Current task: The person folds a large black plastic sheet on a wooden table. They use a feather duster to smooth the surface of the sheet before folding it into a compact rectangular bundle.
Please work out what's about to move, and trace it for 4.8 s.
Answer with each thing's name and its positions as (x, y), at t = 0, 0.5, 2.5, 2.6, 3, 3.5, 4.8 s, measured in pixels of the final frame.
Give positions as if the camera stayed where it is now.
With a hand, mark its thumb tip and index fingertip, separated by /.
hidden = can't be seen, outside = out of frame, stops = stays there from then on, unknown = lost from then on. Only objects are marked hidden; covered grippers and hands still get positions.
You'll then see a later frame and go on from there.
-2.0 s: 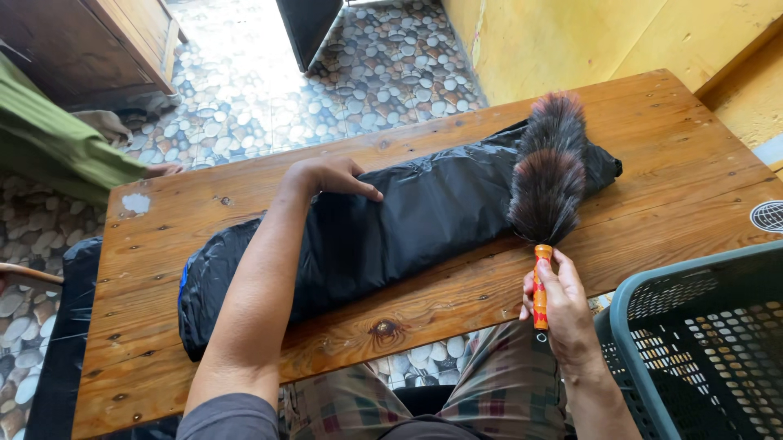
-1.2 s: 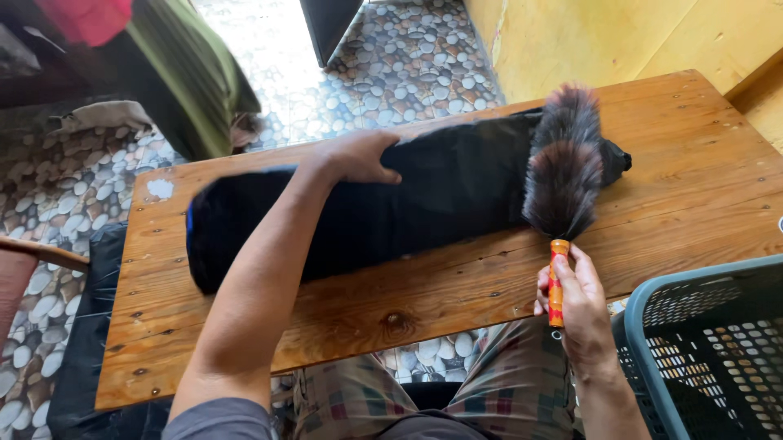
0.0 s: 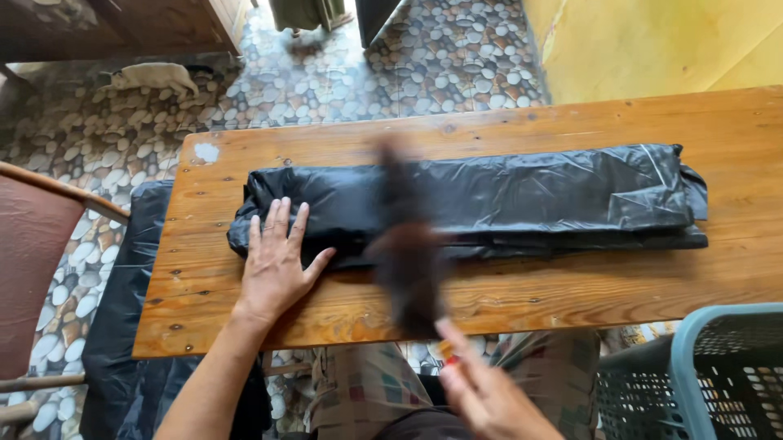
feather duster with orange handle: (412, 271) (342, 308) hidden (740, 134) (751, 149) stops
left hand: (328, 252)/(304, 205) (305, 246)/(281, 212) (270, 226)/(254, 212) (280, 207)/(263, 190) (421, 193)/(405, 162) (321, 210)/(296, 178) (324, 251)/(340, 230)
right hand: (459, 369)/(453, 319) (420, 370)/(407, 328) unknown

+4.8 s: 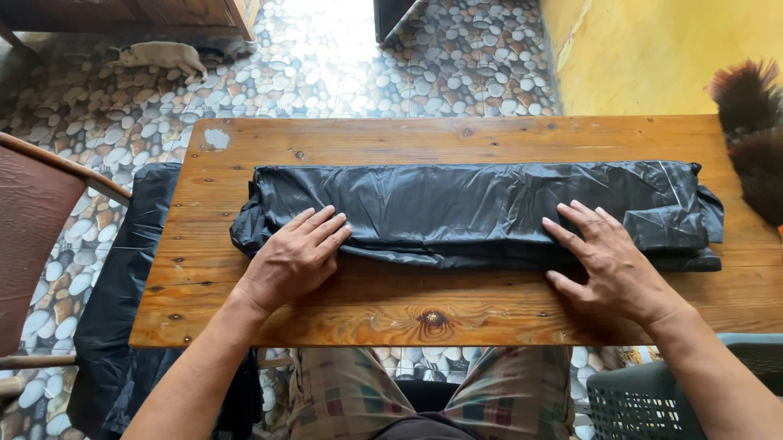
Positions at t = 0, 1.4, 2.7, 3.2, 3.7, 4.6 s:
black plastic sheet: (475, 215) (480, 202) (469, 195) (470, 199) (458, 196) (452, 197)
feather duster with orange handle: (761, 169) (761, 169) (761, 169) (704, 217) (655, 258) (373, 233)
left hand: (332, 248)/(349, 228) (308, 177)/(304, 174) (320, 185)/(306, 157) (272, 174)/(269, 158) (268, 175)/(266, 157) (217, 159)/(217, 144)
right hand: (550, 277)/(543, 222) (644, 156)/(641, 164) (606, 187)/(619, 165) unknown

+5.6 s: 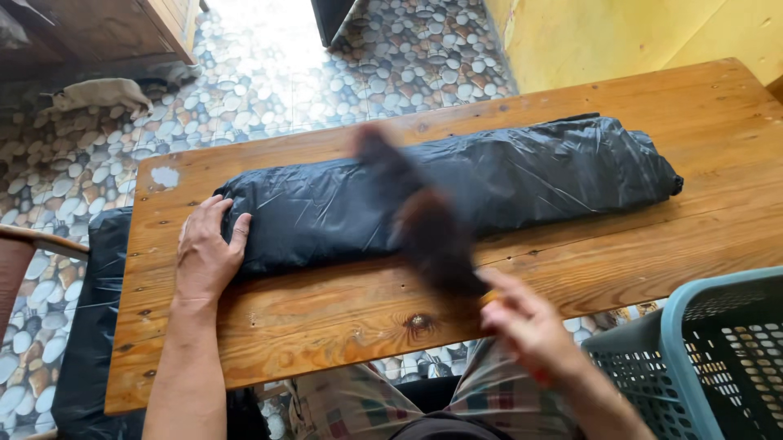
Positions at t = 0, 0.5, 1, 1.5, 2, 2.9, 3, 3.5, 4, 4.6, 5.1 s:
black plastic sheet: (450, 186) (439, 193) (440, 190) (447, 193) (432, 194) (440, 193) (439, 192) (436, 193) (452, 194) (451, 213) (426, 218)
feather duster with orange handle: (438, 244) (637, 191) (637, 183) (554, 207) (683, 144) (742, 138) (742, 138) (742, 138) (742, 138) hidden hidden
left hand: (247, 219)/(230, 201) (346, 182)/(328, 155) (409, 168)/(379, 150) (433, 186)/(417, 148) (349, 197)/(333, 168) (261, 217)/(243, 192) (262, 217)/(243, 194) (265, 220)/(245, 195) (266, 225)/(250, 198) (262, 235)/(243, 205) (301, 242)/(282, 214)
right hand: (489, 310)/(483, 270) (615, 247)/(624, 233) (606, 249)/(614, 234) (539, 284)/(544, 244) (651, 192)/(652, 185) (463, 188)/(473, 146) (407, 209)/(409, 165) (547, 153)/(556, 128) (565, 159)/(578, 134) (515, 177)/(525, 138) (293, 243)/(292, 213)

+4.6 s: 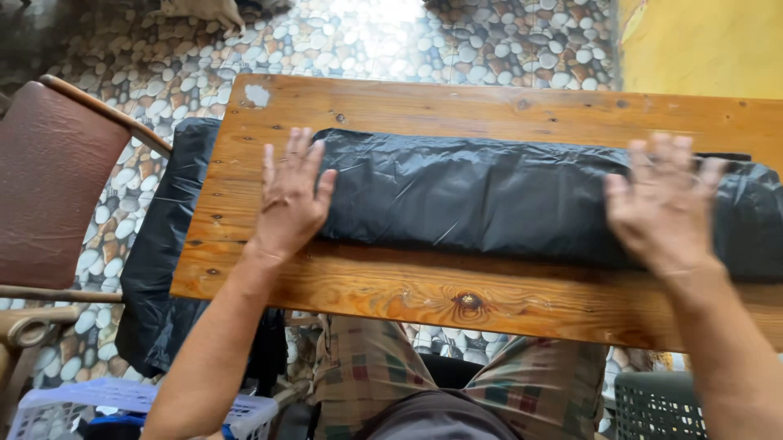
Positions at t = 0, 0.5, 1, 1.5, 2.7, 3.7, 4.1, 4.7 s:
black plastic sheet: (532, 204) (505, 201) (495, 202) (496, 203) (496, 202) (517, 203) (527, 207) (534, 206)
left hand: (335, 175)/(323, 141) (368, 192)/(355, 160) (286, 204)/(251, 198) (283, 202)/(249, 200) (322, 199)/(285, 195) (344, 211)/(334, 190) (356, 229)/(343, 174) (412, 240)/(367, 186)
right hand: (612, 184)/(638, 144) (361, 192)/(366, 162) (352, 189)/(357, 158) (346, 194)/(355, 166) (342, 197)/(352, 164) (346, 201)/(351, 170) (397, 142)/(386, 138) (399, 165)/(409, 134)

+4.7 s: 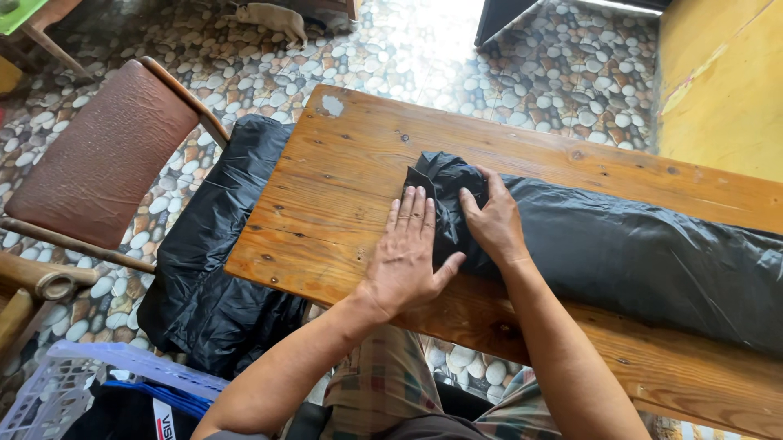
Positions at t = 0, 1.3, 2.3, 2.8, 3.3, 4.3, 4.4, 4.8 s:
black plastic sheet: (590, 248) (581, 245) (586, 249) (594, 249) (602, 250) (628, 258) stops
left hand: (466, 260)/(430, 203) (458, 209)/(444, 177) (426, 214)/(399, 207) (453, 220)/(422, 198) (446, 214)/(424, 186) (465, 242)/(471, 186) (467, 240)/(481, 189) (463, 244)/(462, 190)
right hand: (461, 189)/(474, 162) (436, 214)/(449, 181) (443, 214)/(454, 183) (447, 205)/(459, 175) (460, 215)/(461, 186) (511, 193)/(505, 177) (526, 173)/(521, 178) (499, 192)/(505, 181)

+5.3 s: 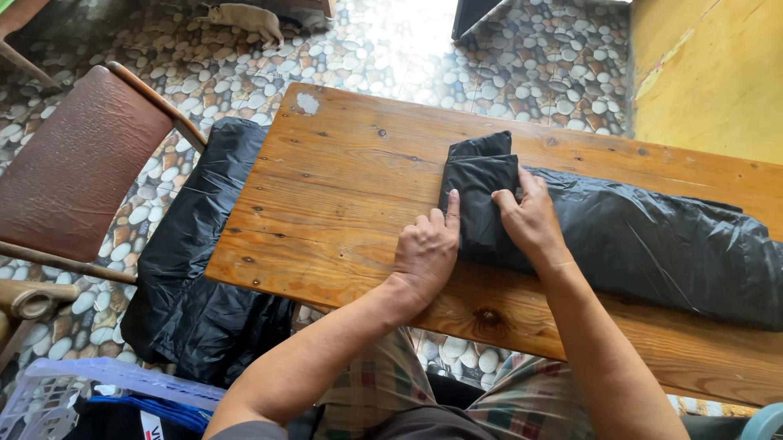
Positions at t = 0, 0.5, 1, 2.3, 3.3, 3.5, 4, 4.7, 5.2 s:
left hand: (442, 235)/(455, 192) (437, 240)/(457, 202) (433, 246)/(454, 208) (501, 188)/(506, 164) (488, 164)/(473, 132) (473, 180)/(427, 188) (465, 176)/(436, 180) (450, 175)/(426, 169) (478, 210)/(473, 177)
right hand: (496, 193)/(511, 161) (498, 201)/(521, 157) (493, 207)/(497, 177) (503, 203)/(508, 183) (492, 227)/(506, 187) (490, 227)/(504, 188) (491, 224)/(504, 187) (482, 218)/(483, 183) (483, 221)/(485, 186)

